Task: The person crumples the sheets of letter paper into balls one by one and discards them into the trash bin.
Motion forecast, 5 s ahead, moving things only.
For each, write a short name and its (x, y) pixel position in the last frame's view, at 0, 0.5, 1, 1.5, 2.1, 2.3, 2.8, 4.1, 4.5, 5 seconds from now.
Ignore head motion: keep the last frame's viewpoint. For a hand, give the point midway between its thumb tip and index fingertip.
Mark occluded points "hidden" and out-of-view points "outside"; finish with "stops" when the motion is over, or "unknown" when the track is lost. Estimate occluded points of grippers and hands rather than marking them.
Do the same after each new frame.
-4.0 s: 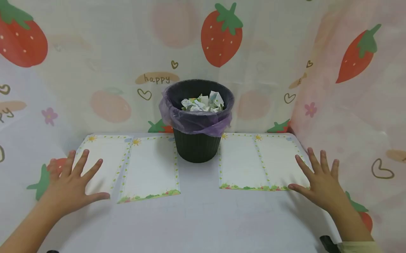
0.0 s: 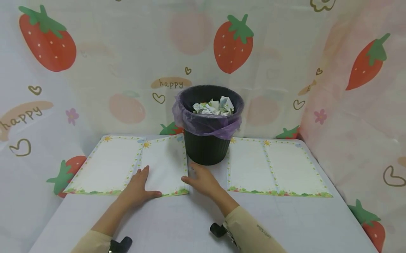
white letter paper with floral border: (164, 167) (163, 168) (163, 169) (161, 165) (161, 171) (156, 174) (152, 169) (196, 155) (198, 157) (193, 165)
left hand: (156, 176) (156, 177) (153, 176) (144, 170) (137, 167) (132, 170) (126, 170) (179, 156) (181, 156) (189, 158)
right hand: (185, 167) (184, 166) (183, 168) (184, 164) (188, 169) (185, 172) (188, 171) (210, 163) (210, 169) (205, 175)

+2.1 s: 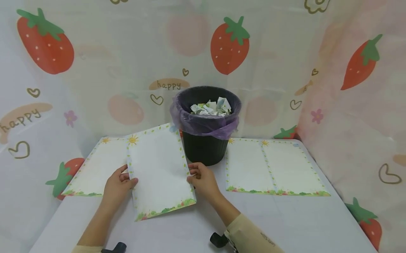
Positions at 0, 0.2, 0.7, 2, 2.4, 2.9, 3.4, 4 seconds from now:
white letter paper with floral border: (159, 172) (155, 175) (150, 169) (194, 155) (196, 156) (191, 164) (186, 169) (182, 166)
left hand: (136, 169) (130, 171) (125, 171) (177, 157) (180, 156) (187, 158) (179, 157) (183, 158)
right hand: (186, 170) (184, 173) (186, 171) (208, 163) (208, 169) (203, 175) (202, 173) (199, 179)

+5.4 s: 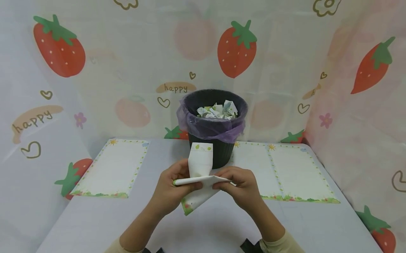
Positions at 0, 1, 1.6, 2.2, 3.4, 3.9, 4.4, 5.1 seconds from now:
white letter paper with floral border: (202, 179) (205, 182) (215, 180) (212, 184) (209, 183) (200, 179) (203, 186) (205, 175)
left hand: (199, 171) (203, 175) (201, 172) (210, 179) (210, 182) (198, 173) (202, 175) (207, 174)
right hand: (212, 182) (206, 177) (219, 173) (212, 177) (211, 182) (210, 180) (205, 183) (207, 172)

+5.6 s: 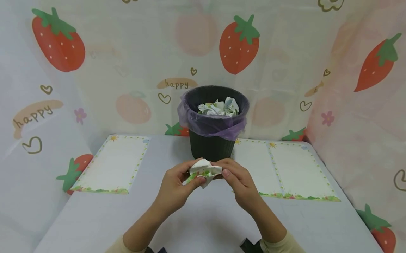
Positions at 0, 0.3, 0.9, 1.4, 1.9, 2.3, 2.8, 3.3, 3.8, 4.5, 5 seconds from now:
right hand: (212, 166) (214, 169) (214, 169) (207, 169) (213, 165) (210, 169) (204, 170) (207, 171) (209, 170) (205, 173) (207, 172)

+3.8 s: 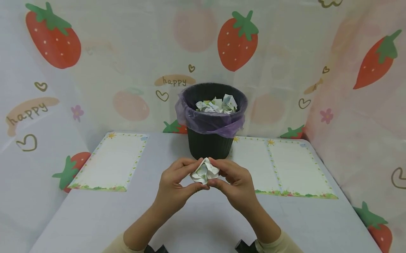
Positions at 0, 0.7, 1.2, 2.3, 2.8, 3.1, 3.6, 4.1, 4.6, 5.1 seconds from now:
white letter paper with floral border: (205, 171) (203, 171) (204, 172) (212, 160) (216, 158) (214, 160) (217, 158) (225, 149) (234, 130) (233, 96)
left hand: (203, 171) (200, 168) (201, 171) (193, 150) (182, 118) (184, 107) (188, 103) stops
right hand: (207, 168) (202, 171) (204, 171) (216, 161) (220, 158) (219, 161) (221, 158) (229, 149) (237, 131) (234, 98)

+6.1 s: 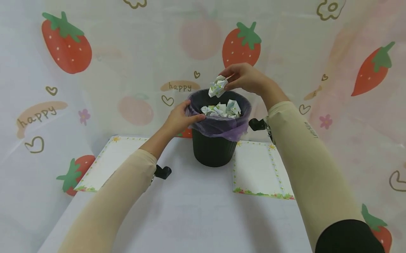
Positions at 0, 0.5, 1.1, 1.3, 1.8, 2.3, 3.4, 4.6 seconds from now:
white letter paper with floral border: (218, 86) (216, 112) hidden hidden hidden hidden hidden hidden
right hand: (218, 86) (213, 91) (219, 93) (218, 96) (212, 114) (205, 131) (192, 153) (166, 162)

